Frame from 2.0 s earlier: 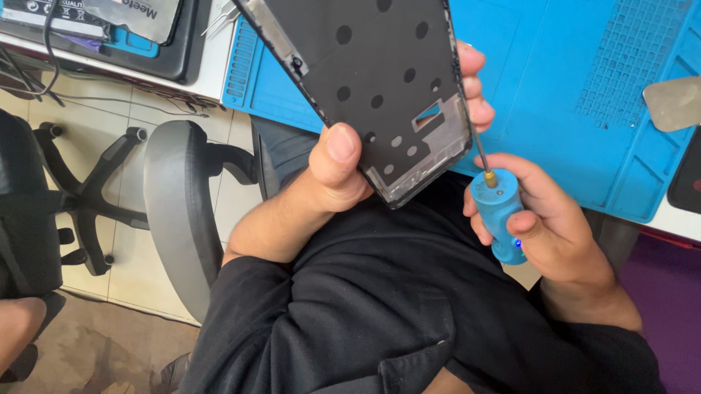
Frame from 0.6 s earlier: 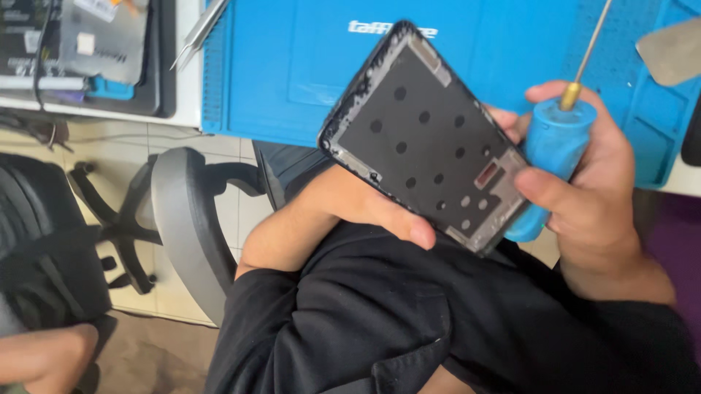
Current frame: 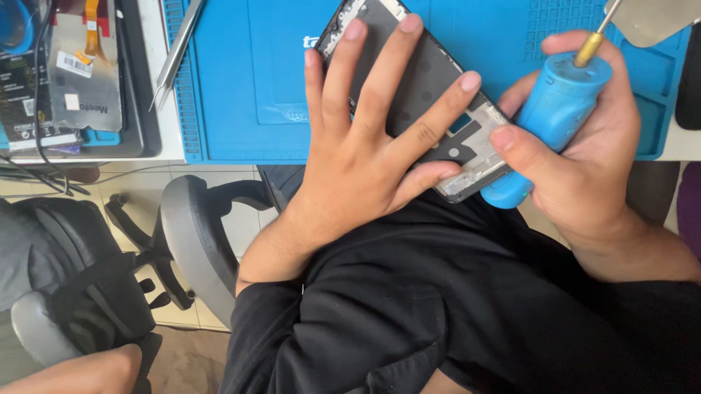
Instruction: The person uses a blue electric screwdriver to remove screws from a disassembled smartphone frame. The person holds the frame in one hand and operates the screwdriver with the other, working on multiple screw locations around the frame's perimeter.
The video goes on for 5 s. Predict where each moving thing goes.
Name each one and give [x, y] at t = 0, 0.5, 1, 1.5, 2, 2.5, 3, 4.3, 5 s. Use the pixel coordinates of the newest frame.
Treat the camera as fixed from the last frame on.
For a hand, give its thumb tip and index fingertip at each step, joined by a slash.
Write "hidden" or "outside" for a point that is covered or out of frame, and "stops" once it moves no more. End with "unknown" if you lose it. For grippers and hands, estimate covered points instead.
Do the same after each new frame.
black smartphone frame: [414, 93] [420, 101] [423, 98] [422, 96] [437, 91] [466, 95] [358, 182] [244, 179] [252, 196]
blue electric screwdriver: [550, 123] [550, 120] [542, 120] [549, 123] [562, 139] [583, 155] [480, 203] [427, 249] [433, 245]
left hand: [472, 168]/[473, 81] [456, 155]/[457, 91] [444, 96]/[446, 71] [289, 23]/[283, 33] unknown
right hand: [498, 131]/[550, 60] [502, 125]/[548, 55] [496, 125]/[540, 50] [509, 120]/[548, 48] [528, 122]/[574, 51] [558, 140]/[605, 74] [456, 213]/[477, 129] [428, 254]/[405, 200] [432, 246]/[411, 195]

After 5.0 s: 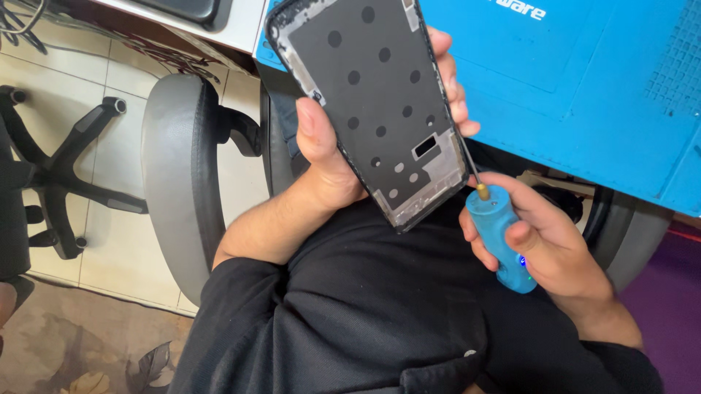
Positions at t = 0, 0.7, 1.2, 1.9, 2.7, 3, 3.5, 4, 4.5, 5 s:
black smartphone frame: [376, 107] [360, 99] [363, 107] [374, 111] [377, 121] [377, 122] [384, 127] [391, 131] [396, 135] [403, 139]
left hand: [289, 106]/[434, 45] [271, 105]/[416, 30] [280, 117]/[418, 39] [298, 91]/[432, 65] [307, 117]/[433, 75] [308, 116]/[430, 78] [317, 114]/[439, 83] [330, 122]/[447, 87] [338, 127]/[453, 92] [348, 127]/[458, 101]
right hand: [524, 228]/[469, 183] [518, 235]/[465, 188] [515, 236]/[465, 185] [507, 233]/[467, 181] [506, 234]/[466, 181] [507, 236]/[465, 182] [507, 236]/[466, 182] [510, 236]/[470, 181] stops

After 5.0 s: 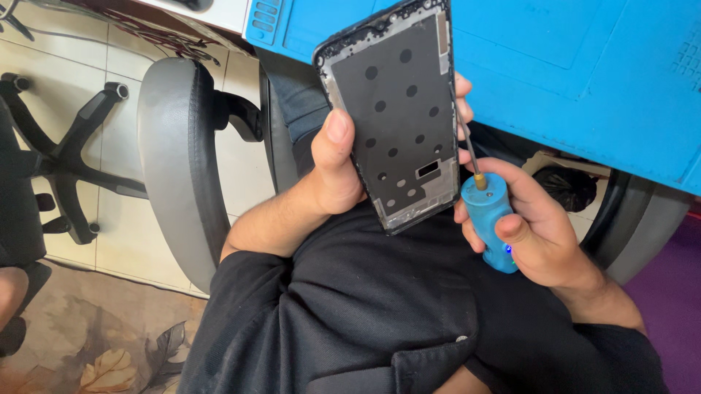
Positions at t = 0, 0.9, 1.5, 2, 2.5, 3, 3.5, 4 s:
black smartphone frame: [393, 126] [406, 137] [406, 143] [385, 133] [384, 138] [374, 127] [387, 134] [387, 132]
left hand: [333, 115]/[451, 83] [360, 139]/[453, 90] [361, 145]/[460, 80] [339, 170]/[428, 50] [352, 229]/[417, 53] [341, 216]/[405, 44] [362, 235]/[413, 54] [358, 230]/[415, 57]
right hand: [513, 223]/[472, 168] [517, 225]/[474, 168] [518, 228]/[476, 166] [507, 229]/[463, 171] [505, 225]/[464, 168] [498, 234]/[460, 173] stops

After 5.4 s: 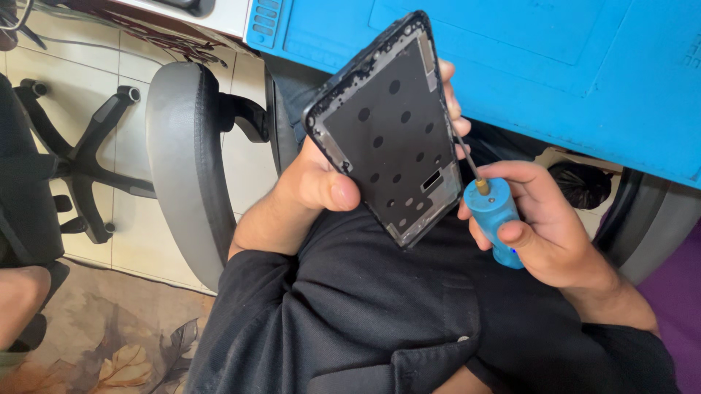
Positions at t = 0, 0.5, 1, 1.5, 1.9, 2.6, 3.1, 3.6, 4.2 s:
black smartphone frame: [391, 137] [394, 142] [439, 98] [533, 77] [555, 106] [555, 106] [555, 106] [555, 106] [435, 78]
blue electric screwdriver: [495, 219] [496, 218] [549, 217] [630, 210] [574, 207] [598, 189] [657, 200] [678, 192] [624, 196]
left hand: [349, 194]/[431, 66] [344, 177]/[442, 69] [407, 160]/outside [463, 125]/outside [523, 166]/[588, 123] [537, 87]/[544, 73] outside outside [409, 151]/outside
right hand: [508, 230]/[484, 172] [511, 231]/[486, 172] [566, 232]/[539, 164] [613, 227]/[621, 155] [550, 228]/[546, 168] [569, 215]/[571, 146] [631, 189]/[633, 127] outside/[660, 112] [667, 189]/[615, 121]

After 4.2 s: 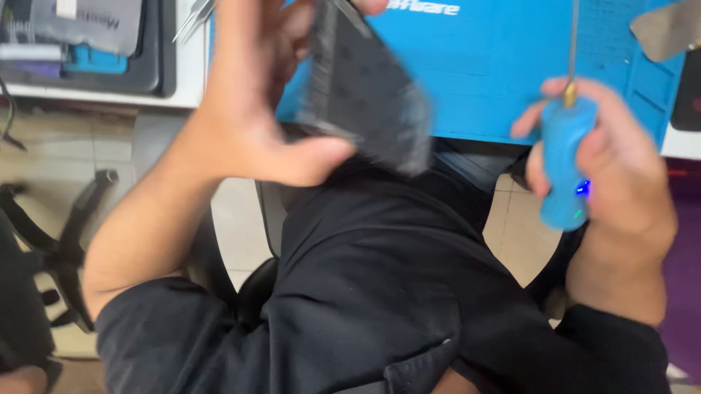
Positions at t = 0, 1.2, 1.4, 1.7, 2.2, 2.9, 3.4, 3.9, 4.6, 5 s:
black smartphone frame: [365, 88] [335, 173] [339, 179] [349, 193] [370, 214] [368, 216] [368, 216] [371, 213] [368, 213] [370, 205]
blue electric screwdriver: [567, 159] [472, 243] [469, 240] [481, 244] [486, 247] [480, 244] [477, 241] [465, 227] [462, 224] [469, 217]
left hand: [354, 150]/outside [275, 201]/[316, 96] [282, 207]/[324, 103] [288, 221]/[332, 124] [303, 242]/[338, 162] [310, 250]/[343, 165] [315, 252]/[341, 169] [321, 250]/[343, 167] [316, 250]/[342, 166] [314, 235]/[350, 155]
right hand: [595, 145]/[548, 95] [473, 236]/[433, 208] [469, 239]/[439, 203] [481, 253]/[456, 211] [481, 269]/[472, 221] [478, 267]/[466, 218] [473, 266]/[463, 215] [463, 254]/[452, 199] [460, 252]/[449, 196] [465, 243]/[458, 186]

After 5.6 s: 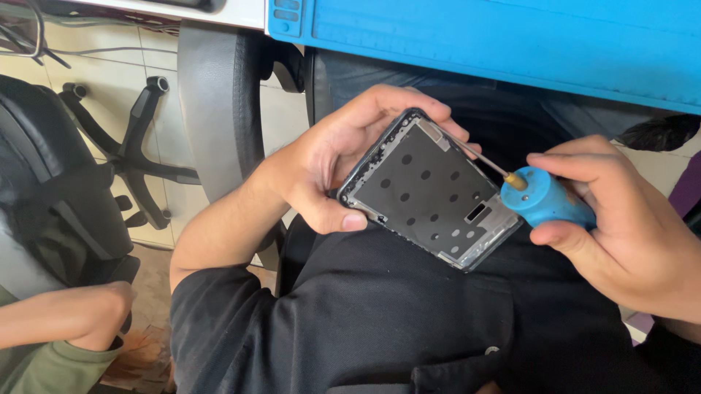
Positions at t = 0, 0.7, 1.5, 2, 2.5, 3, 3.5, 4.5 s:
black smartphone frame: [432, 192] [376, 178] [345, 173] [350, 171] [352, 172] [356, 174] [356, 175] outside
blue electric screwdriver: [548, 201] [588, 164] [584, 172] [590, 172] [591, 169] [586, 164] [596, 164] outside
left hand: [358, 220]/[429, 116] [313, 152]/[435, 89] [287, 96]/[436, 126] [297, 98]/[435, 124] [303, 93]/[443, 120] [300, 98]/[445, 113] [309, 87]/[455, 125] [500, 73]/outside
right hand: [533, 235]/[541, 157] [561, 204]/[582, 117] [555, 213]/[571, 124] [561, 214]/[577, 125] [565, 208]/[581, 123] [562, 205]/[576, 118] [566, 206]/[587, 113] outside

